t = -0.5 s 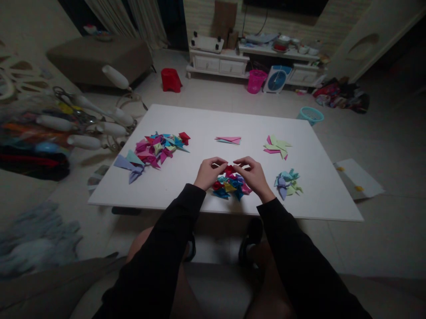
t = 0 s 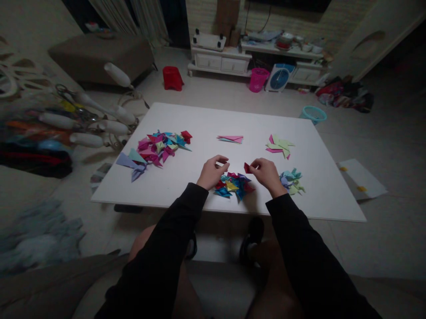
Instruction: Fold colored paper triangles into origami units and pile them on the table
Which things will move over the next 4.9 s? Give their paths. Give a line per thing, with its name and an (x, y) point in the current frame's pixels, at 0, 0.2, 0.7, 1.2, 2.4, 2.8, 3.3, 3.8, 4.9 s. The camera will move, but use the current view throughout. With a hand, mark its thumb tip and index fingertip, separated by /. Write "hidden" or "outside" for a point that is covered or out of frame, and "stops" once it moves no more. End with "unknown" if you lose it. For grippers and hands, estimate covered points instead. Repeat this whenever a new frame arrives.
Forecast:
small red origami piece: (248, 167) (254, 176) (248, 187) hidden (240, 191) stops
magenta paper crane: hidden hidden hidden hidden (158, 160) (155, 158) (209, 147) (227, 158) (227, 168)
left hand: (229, 164)/(229, 162) (225, 164)/(226, 162) (221, 179)/(220, 175) (224, 184)/(220, 180) unknown
right hand: (249, 167)/(250, 170) (257, 176)/(257, 176) (249, 183)/(248, 182) (235, 179)/(239, 171) (240, 176)/(242, 169) (240, 175)/(242, 168) (236, 168)/(236, 163) (234, 166)/(232, 164) (229, 173)/(229, 171)

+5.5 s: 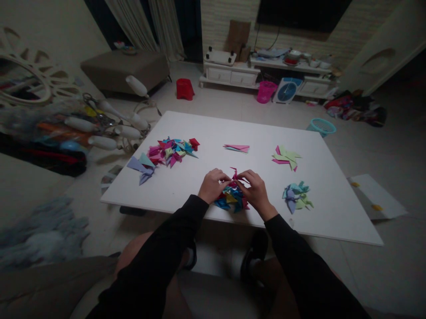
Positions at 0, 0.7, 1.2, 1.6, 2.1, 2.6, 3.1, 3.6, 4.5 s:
left hand: (233, 180)/(231, 183) (232, 180)/(226, 182) (228, 177)/(227, 175) (228, 180)/(229, 181) (223, 179)/(230, 178) (230, 179)/(230, 179) (231, 177)/(229, 175) (227, 177)/(230, 173) (232, 177)/(231, 178)
right hand: (236, 180)/(236, 181) (237, 180)/(235, 179) (240, 178)/(238, 178) (239, 179)/(238, 178) (239, 178)/(238, 178) (236, 182)/(235, 180) (247, 172)/(245, 167) (240, 175)/(240, 177) (238, 176)/(238, 181)

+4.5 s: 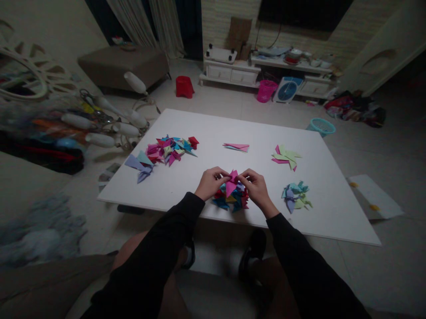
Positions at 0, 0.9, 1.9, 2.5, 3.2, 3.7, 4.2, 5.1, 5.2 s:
magenta paper crane: (232, 181) (231, 183) (319, 183) (314, 198) stops
small light green origami piece: (177, 147) (177, 147) (177, 147) (177, 147) (177, 147) (180, 145) (183, 142) (246, 169) (244, 169)
left hand: (232, 176)/(231, 178) (231, 177)/(230, 174) (231, 174)/(229, 167) (228, 173)/(227, 167) (196, 164)/(193, 160) (178, 154)/(176, 151) (194, 145)/(191, 142) (244, 165)/(243, 165) (242, 165)/(242, 165)
right hand: (238, 176)/(238, 181) (237, 178)/(236, 180) (325, 185)/(327, 185) (323, 197)/(324, 194) (243, 181)/(240, 174) (250, 181)/(247, 176) (249, 180)/(246, 174) (250, 174)/(244, 170) (248, 173)/(243, 171)

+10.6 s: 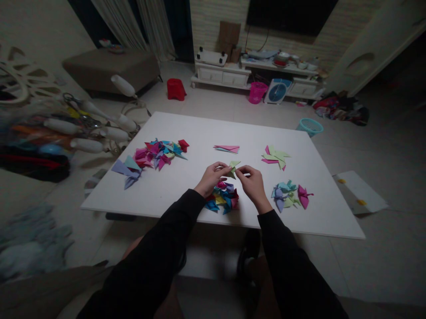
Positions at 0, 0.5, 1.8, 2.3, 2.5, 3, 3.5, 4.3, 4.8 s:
small light green origami piece: (233, 168) (233, 168) (239, 172) (234, 183) stops
magenta paper crane: (162, 160) (162, 160) (162, 160) (162, 160) (162, 160) (162, 160) (162, 155) (217, 167) (219, 167)
left hand: (233, 167)/(227, 169) (233, 167)/(227, 169) (225, 165)/(224, 168) (220, 167)/(220, 168) (210, 168)/(209, 167) unknown
right hand: (236, 170)/(235, 174) (236, 170)/(235, 174) (242, 173)/(242, 176) (239, 182)/(240, 185) (238, 183)/(238, 184) (236, 178)/(237, 180) (238, 177)/(238, 180) (227, 168)/(227, 167) (225, 173)/(226, 171)

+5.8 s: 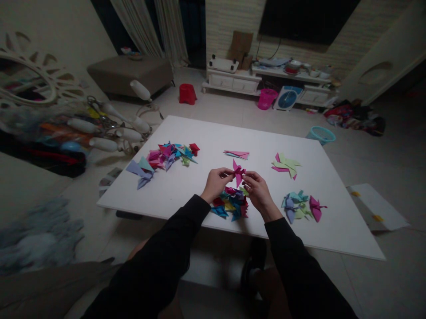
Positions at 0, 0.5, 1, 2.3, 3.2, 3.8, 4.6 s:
magenta paper crane: (238, 173) (239, 174) (239, 174) (239, 174) (280, 174) (317, 220) (322, 223)
left hand: (236, 175)/(236, 174) (235, 176)/(237, 176) (237, 176)/(237, 176) (236, 175)/(237, 176) (239, 176)/(238, 173) (238, 177)/(236, 175) (221, 174)/(222, 171)
right hand: (242, 177)/(245, 174) (242, 177)/(243, 175) (242, 177)/(243, 177) (243, 175)/(244, 177) (285, 177)/(284, 179) (322, 227)/(322, 229) (275, 195)/(276, 186)

